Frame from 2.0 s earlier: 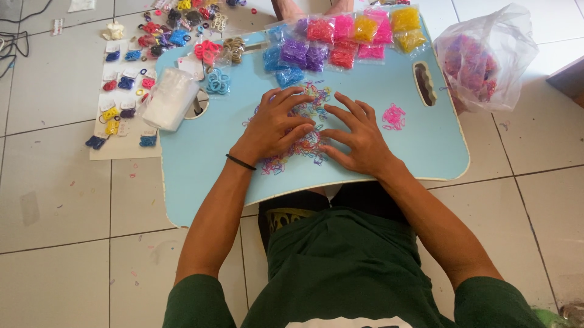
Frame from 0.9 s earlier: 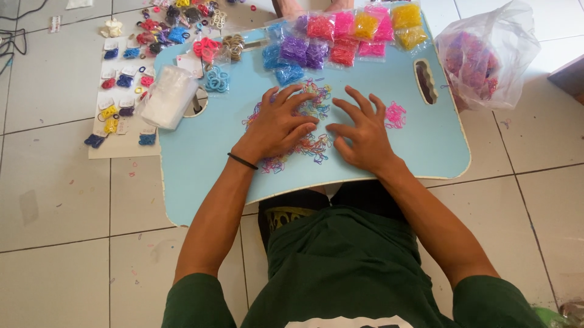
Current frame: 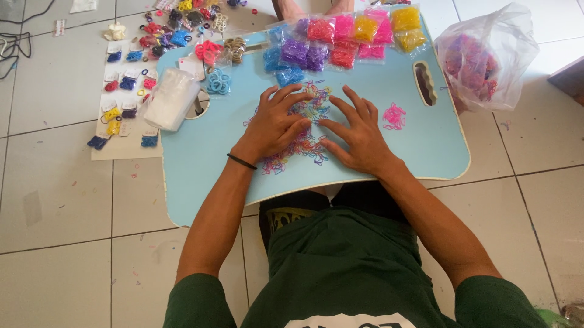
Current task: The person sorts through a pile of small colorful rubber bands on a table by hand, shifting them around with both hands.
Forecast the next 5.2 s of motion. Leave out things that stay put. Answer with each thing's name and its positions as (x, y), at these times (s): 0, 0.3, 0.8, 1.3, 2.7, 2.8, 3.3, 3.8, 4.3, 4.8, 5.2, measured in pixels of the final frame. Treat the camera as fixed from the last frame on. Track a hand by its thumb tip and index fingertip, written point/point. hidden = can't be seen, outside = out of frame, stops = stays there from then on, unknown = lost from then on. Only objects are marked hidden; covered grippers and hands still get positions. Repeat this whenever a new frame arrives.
small pile of pink rubber bands: (394, 117) (394, 117) (394, 117) (394, 117) (390, 120) (387, 123) (393, 127) (394, 128) (395, 129) stops
left hand: (310, 121)/(306, 127) (307, 120)/(313, 119) (314, 124)/(320, 118) (310, 124)/(312, 115) (298, 112)/(302, 103) (301, 113)/(303, 103) (300, 113)/(304, 103) (300, 114)/(305, 103) (298, 113)/(304, 103) stops
right hand: (322, 143)/(319, 124) (314, 155)/(313, 136) (344, 130)/(335, 126) (342, 132)/(330, 123) (372, 127)/(371, 110) (367, 127)/(372, 99) (380, 134)/(380, 114) (385, 129)/(384, 120) (389, 129)/(388, 124) (384, 133)/(382, 118) (384, 128)/(385, 111)

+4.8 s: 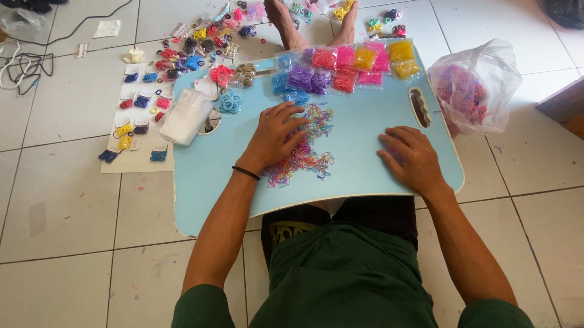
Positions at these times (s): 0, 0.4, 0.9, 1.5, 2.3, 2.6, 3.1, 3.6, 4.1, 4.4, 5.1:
left hand: (303, 130)/(309, 121) (305, 130)/(309, 118) (307, 132)/(311, 120) (312, 140)/(315, 132) (300, 128)/(302, 123) (300, 127)/(303, 121) (313, 139)/(320, 129) (318, 141)/(321, 128) (313, 136)/(314, 127) (308, 132)/(310, 126) (301, 125)/(305, 122)
right hand: (382, 151)/(381, 137) (383, 146)/(383, 130) (318, 129)/(343, 140) (332, 112)/(340, 130) (326, 128)/(323, 130) (327, 127)/(319, 119) (348, 118)/(333, 110) (342, 121)/(330, 121) (339, 131)/(326, 129) (341, 128)/(327, 124) (331, 140)/(315, 133)

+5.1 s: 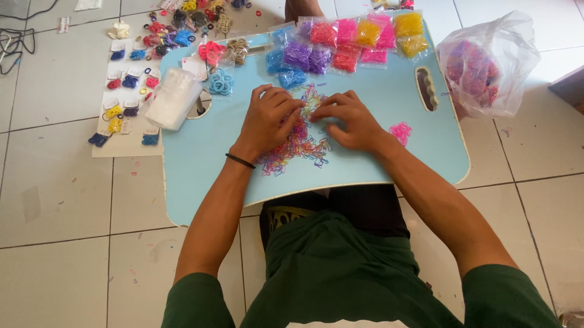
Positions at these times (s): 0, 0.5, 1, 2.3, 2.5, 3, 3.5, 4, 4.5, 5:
right hand: (330, 126)/(313, 118) (331, 126)/(309, 114) (331, 119)/(309, 105) (319, 117)/(308, 100) (324, 119)/(308, 107) (339, 107)/(324, 102) (344, 105)/(327, 102) (336, 117)/(318, 121) (337, 103)/(316, 98) (342, 100)/(327, 96)

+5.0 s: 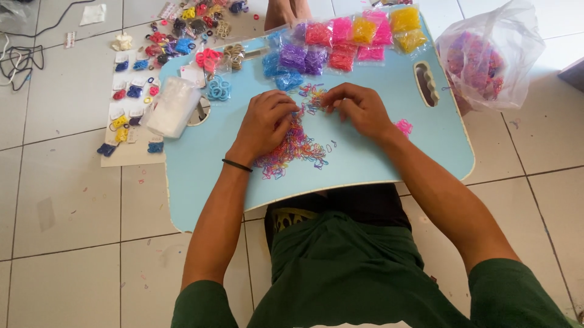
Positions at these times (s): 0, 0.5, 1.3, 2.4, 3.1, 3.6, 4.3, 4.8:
left hand: (290, 114)/(298, 110) (290, 117)/(301, 115) (294, 123)/(307, 117) (303, 126)/(309, 121) (307, 129)/(309, 120) (295, 114)/(298, 107) (293, 110)/(295, 109) (296, 116)/(298, 121)
right hand: (339, 102)/(323, 98) (327, 113)/(310, 102) (329, 121)/(312, 113) (336, 119)/(323, 119) (382, 134)/(378, 129) (344, 139)/(331, 133) (325, 113)/(310, 114) (329, 121)/(317, 132)

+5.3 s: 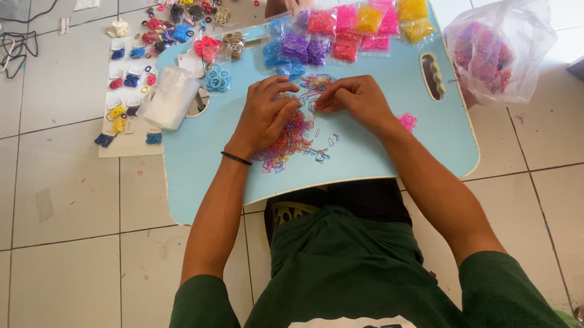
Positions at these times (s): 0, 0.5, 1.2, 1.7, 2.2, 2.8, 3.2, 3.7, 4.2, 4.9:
left hand: (294, 102)/(298, 107) (293, 102)/(297, 106) (295, 102)/(299, 101) (303, 112)/(309, 108) (303, 111)/(312, 96) (301, 108)/(304, 100) (303, 111)/(306, 102) (305, 115)/(313, 101) (307, 112)/(306, 103) (308, 115)/(312, 104)
right hand: (337, 95)/(318, 100) (345, 93)/(323, 95) (346, 89)/(325, 84) (347, 84)/(329, 84) (335, 103)/(319, 94) (338, 99)/(326, 100) (336, 101)/(325, 102) (351, 92)/(336, 95) (343, 103)/(327, 99) (350, 100)/(334, 95)

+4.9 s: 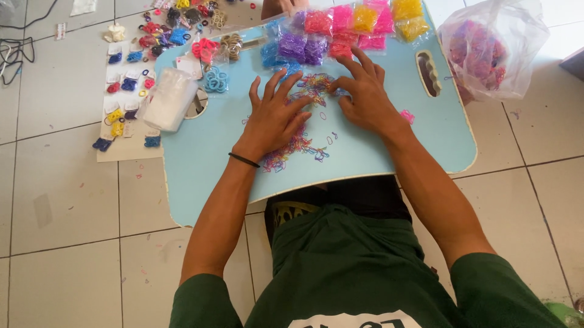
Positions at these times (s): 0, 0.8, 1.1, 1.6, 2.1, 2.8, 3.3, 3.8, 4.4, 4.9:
left hand: (306, 113)/(310, 102) (301, 106)/(303, 98) (297, 104)/(299, 98) (293, 101)/(295, 96) (292, 101)/(295, 96) (289, 113)/(296, 112) (300, 122)/(299, 117) (308, 129)/(313, 125) (308, 125)/(312, 122) (313, 130)/(315, 127)
right hand: (347, 97)/(332, 93) (333, 101)/(314, 94) (342, 95)/(328, 93) (340, 97)/(325, 96) (386, 123)/(377, 121) (314, 125)/(301, 120) (328, 119)/(317, 124) (339, 131)/(324, 125) (336, 134)/(323, 125) (339, 130)/(327, 124)

